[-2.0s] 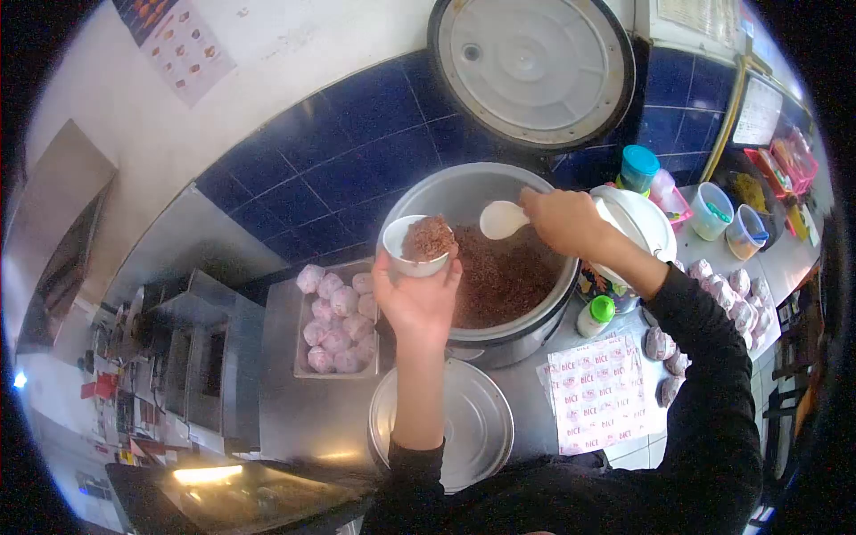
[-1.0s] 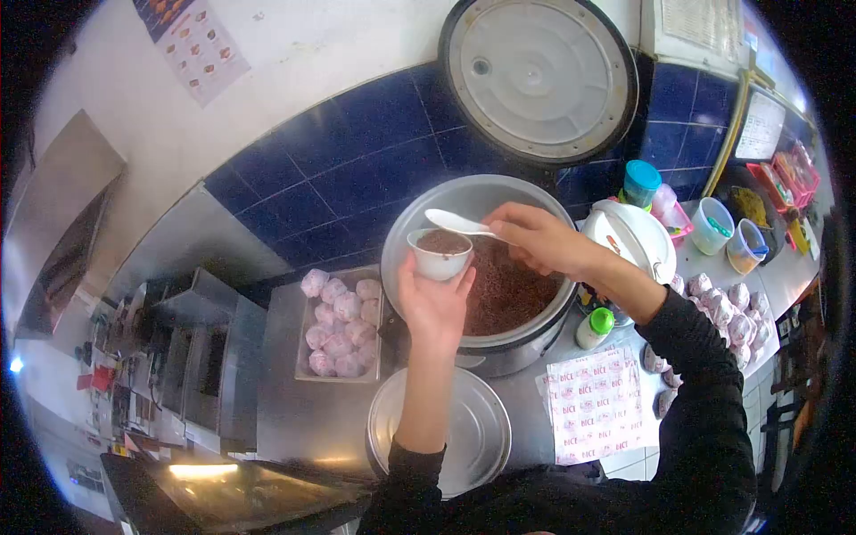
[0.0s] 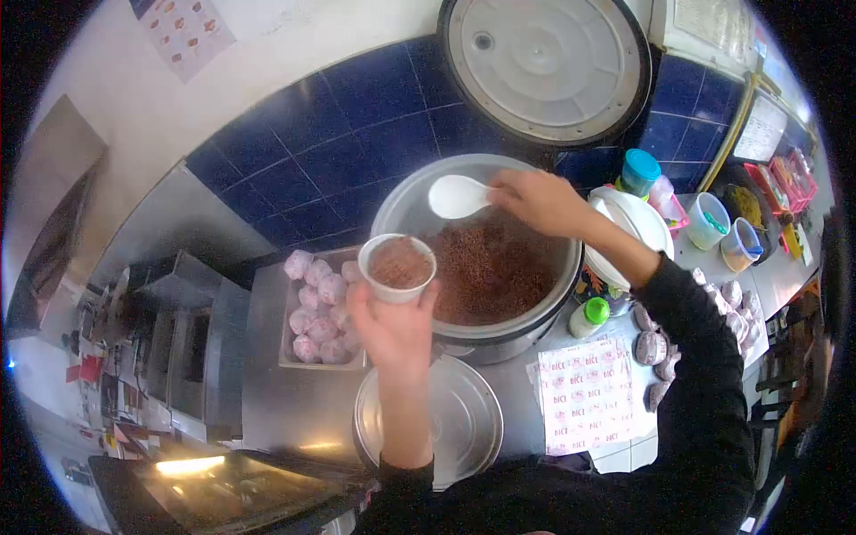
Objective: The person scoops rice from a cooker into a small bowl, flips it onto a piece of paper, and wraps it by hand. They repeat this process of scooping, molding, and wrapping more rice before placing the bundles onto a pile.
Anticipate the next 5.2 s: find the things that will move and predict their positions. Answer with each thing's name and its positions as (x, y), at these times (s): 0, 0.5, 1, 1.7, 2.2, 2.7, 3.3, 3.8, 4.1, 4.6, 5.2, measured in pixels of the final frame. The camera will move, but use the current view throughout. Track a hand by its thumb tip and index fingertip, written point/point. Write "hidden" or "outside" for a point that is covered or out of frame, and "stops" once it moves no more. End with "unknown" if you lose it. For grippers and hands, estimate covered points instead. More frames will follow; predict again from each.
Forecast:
small white bowl: (397, 269) (368, 346) (372, 344) (395, 310) (450, 246) (443, 241) (435, 236) (425, 237) (422, 237) (416, 237) (420, 230)
white rice paddle: (465, 197) (463, 226) (476, 265) (497, 262) (492, 232) (486, 195) (460, 232) (517, 240) (515, 248) (501, 229) (510, 221)
molded portion of brown rice: (399, 263) (369, 343) (373, 342) (398, 301) (457, 223) (448, 226) (436, 213) (430, 222) (428, 222) (422, 222) (422, 214)
left hand: (357, 280)/(380, 246) (331, 369)/(347, 333) (339, 369)/(349, 331) (361, 325)/(372, 281) (422, 227)/(441, 215) (412, 227)/(433, 214) (412, 222)/(426, 196) (396, 227)/(413, 206) (391, 231)/(408, 205) (390, 231)/(400, 203) (387, 225)/(402, 200)
right hand: (493, 196)/(494, 188) (463, 212)/(466, 212) (496, 263)/(492, 267) (517, 243)/(508, 244) (504, 243)/(502, 229) (531, 209)/(521, 190) (496, 245)/(489, 247) (530, 220)/(537, 216) (529, 233)/(520, 218) (529, 229)/(518, 214) (541, 232)/(539, 230)

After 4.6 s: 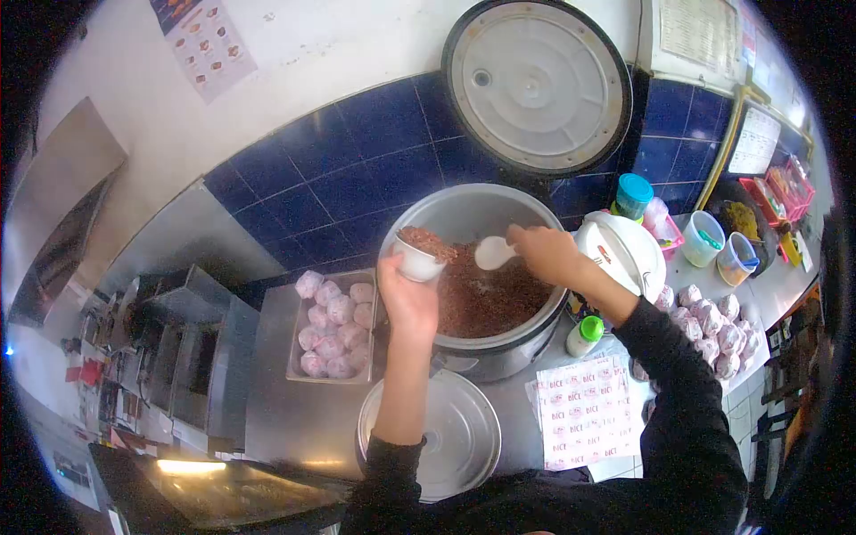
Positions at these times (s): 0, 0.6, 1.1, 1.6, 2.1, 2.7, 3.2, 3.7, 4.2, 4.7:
small white bowl: (420, 257) (424, 250) (440, 261) (438, 265) (442, 264) (436, 260) (450, 268) (452, 269) (452, 272) (433, 264)
white rice paddle: (498, 251) (503, 242) (454, 242) (457, 258) (478, 234) (510, 244) (511, 231) (482, 234) (490, 243) (503, 234)
molded portion of brown rice: (425, 243) (427, 237) (441, 255) (433, 246) (443, 254) (438, 253) (455, 260) (457, 263) (455, 263) (435, 254)
left hand: (397, 250)/(406, 226) (394, 245)/(408, 224) (407, 240)/(427, 221) (410, 245)/(434, 228) (414, 245)/(434, 231) (406, 242)/(432, 229) (422, 241)/(446, 232) (425, 246)/(452, 235) (424, 253)/(448, 240) (402, 247)/(428, 234)
right hand: (522, 251)/(513, 237) (531, 251)/(529, 249) (490, 257)/(478, 249) (492, 275)/(481, 266) (516, 253)/(504, 241) (536, 257)/(530, 251) (537, 248)/(532, 242) (516, 243)/(503, 242) (523, 255)/(514, 247) (530, 253)/(523, 243)

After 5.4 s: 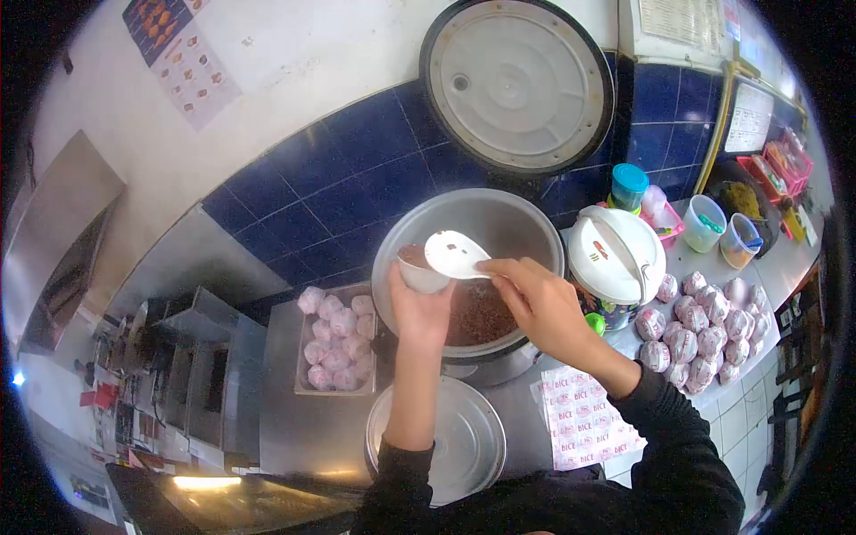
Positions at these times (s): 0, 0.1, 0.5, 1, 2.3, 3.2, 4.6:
small white bowl: (423, 270) (427, 271) (434, 273) (431, 338) (602, 400) (585, 421) (532, 451)
white rice paddle: (461, 257) (455, 261) (458, 251) (505, 269) (495, 267) stops
molded portion of brown rice: (416, 255) (418, 256) (430, 262) (432, 335) hidden (598, 409) (598, 409)
left hand: (394, 257)/(415, 239) (396, 257)/(418, 238) (400, 257)/(425, 238) (387, 329)/(418, 304) (615, 408)/(611, 387) (601, 423)/(567, 403) (594, 465)/(595, 452)
right hand: (500, 279)/(490, 267) (497, 282)/(485, 269) (494, 276)/(483, 265) (518, 257)/(515, 248) (669, 416)/(666, 418) (653, 416)/(657, 418) (655, 416)/(648, 414)

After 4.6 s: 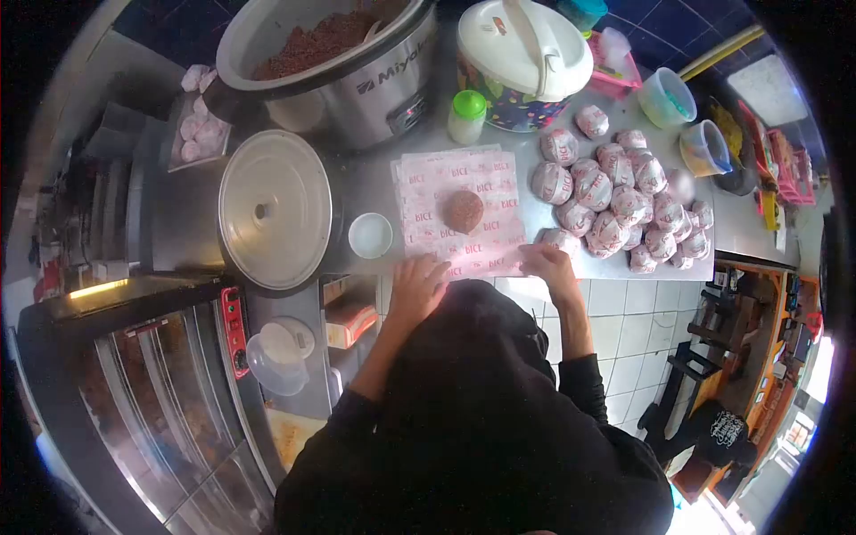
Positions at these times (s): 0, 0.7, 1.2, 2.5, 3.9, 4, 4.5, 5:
printed wrapping paper sheet: (461, 217) (462, 215) (464, 224) (465, 230) (469, 239) (468, 237) (468, 226) (466, 225)
molded portion of brown rice: (463, 211) (463, 211) (468, 226) (471, 230) hidden hidden hidden hidden
left hand: (445, 279)/(446, 261) (462, 266)/(463, 252) (462, 286)/(468, 277) (465, 268)/(470, 257) (461, 218)/(458, 208) (454, 212)/(451, 204) (441, 226)/(444, 219) (446, 229)/(445, 224)
right hand: (532, 248)/(524, 243) (523, 261)/(525, 259) (522, 276)/(525, 270) (489, 219)/(483, 213) (496, 220)/(499, 216) (499, 217)/(501, 213) (496, 233)/(497, 221) (499, 231)/(495, 217)

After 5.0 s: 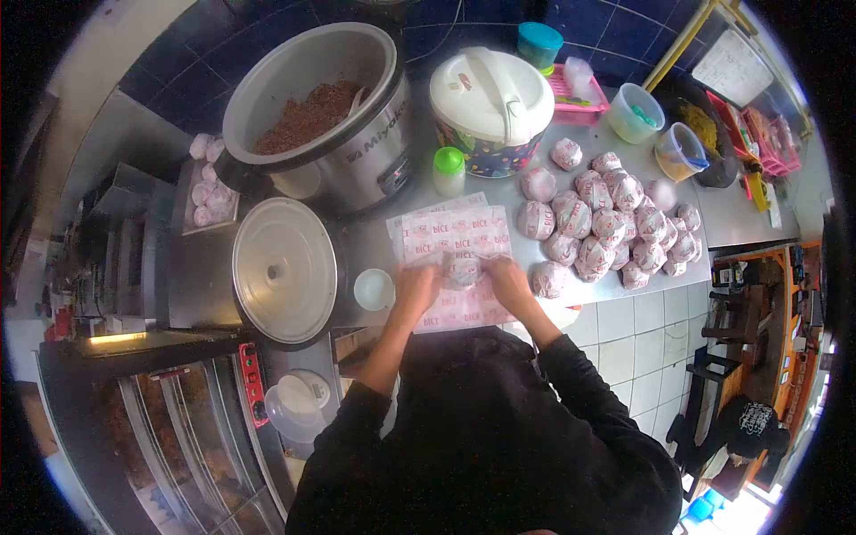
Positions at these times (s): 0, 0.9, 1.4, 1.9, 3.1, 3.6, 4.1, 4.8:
small white bowl: (373, 289) (373, 289) (373, 289) (373, 289) (374, 292) (376, 289) (393, 264) (343, 245)
white rice paddle: (357, 100) (357, 100) (357, 100) (357, 100) (357, 100) (357, 100) (357, 100) (368, 121)
printed wrapping paper sheet: (461, 272) (465, 272) (469, 271) (485, 279) (566, 168) (564, 161) hidden hidden
left hand: (441, 277)/(441, 272) (448, 285)/(445, 275) (450, 278)/(455, 269) (468, 283)/(468, 267) (404, 312)/(372, 310) (401, 287)/(353, 289) (405, 281)/(370, 246) (358, 279)/(353, 224)
right hand: (491, 272)/(486, 260) (488, 284)/(488, 269) (491, 280)/(492, 272) (504, 254)/(489, 253) (546, 151)/(570, 143) (555, 147)/(567, 140) (434, 197)/(440, 188) (364, 96)/(358, 97)

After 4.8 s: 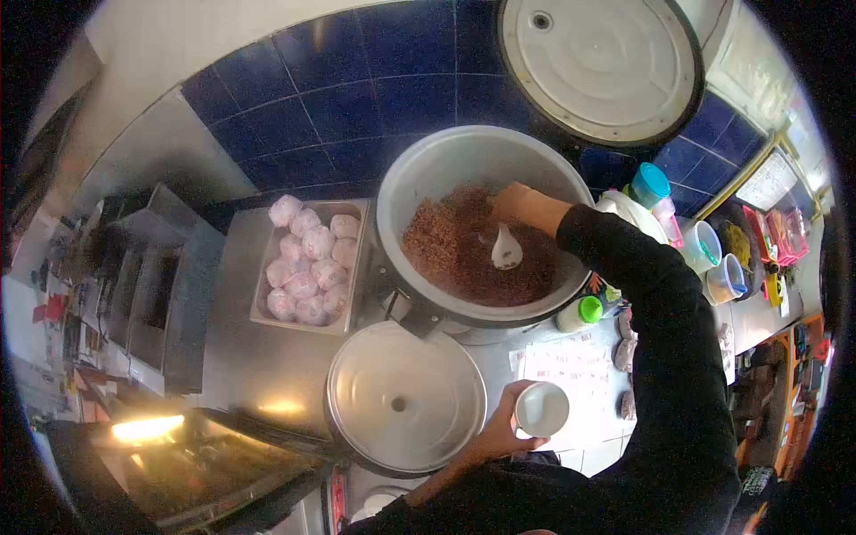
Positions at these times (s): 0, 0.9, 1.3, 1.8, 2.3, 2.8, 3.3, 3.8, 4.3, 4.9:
small white bowl: (540, 409) (505, 393) (494, 390) (484, 388) (471, 386) (467, 386) (469, 264) (487, 209) (482, 203) (468, 200)
white rice paddle: (506, 245) (449, 199) (485, 208) (501, 213) (498, 221) (508, 256) (525, 224) (527, 202) (530, 179) (533, 146)
left hand: (547, 438)/(531, 380) (516, 421)/(494, 365) (509, 416)/(480, 366) (501, 413)/(471, 361) (492, 409)/(455, 361) (490, 409)/(440, 356) (495, 289)/(441, 221) (502, 197)/(463, 185) (470, 179)/(481, 181) (436, 188)/(470, 178)
right hand: (508, 216)/(498, 214) (474, 189)/(474, 186) (495, 187)/(494, 186) (508, 200)/(513, 197) (511, 221)/(506, 220) (520, 240)/(507, 243) (550, 213)/(544, 214) (551, 189)/(551, 183) (556, 207)/(550, 195) (573, 156)/(565, 129)

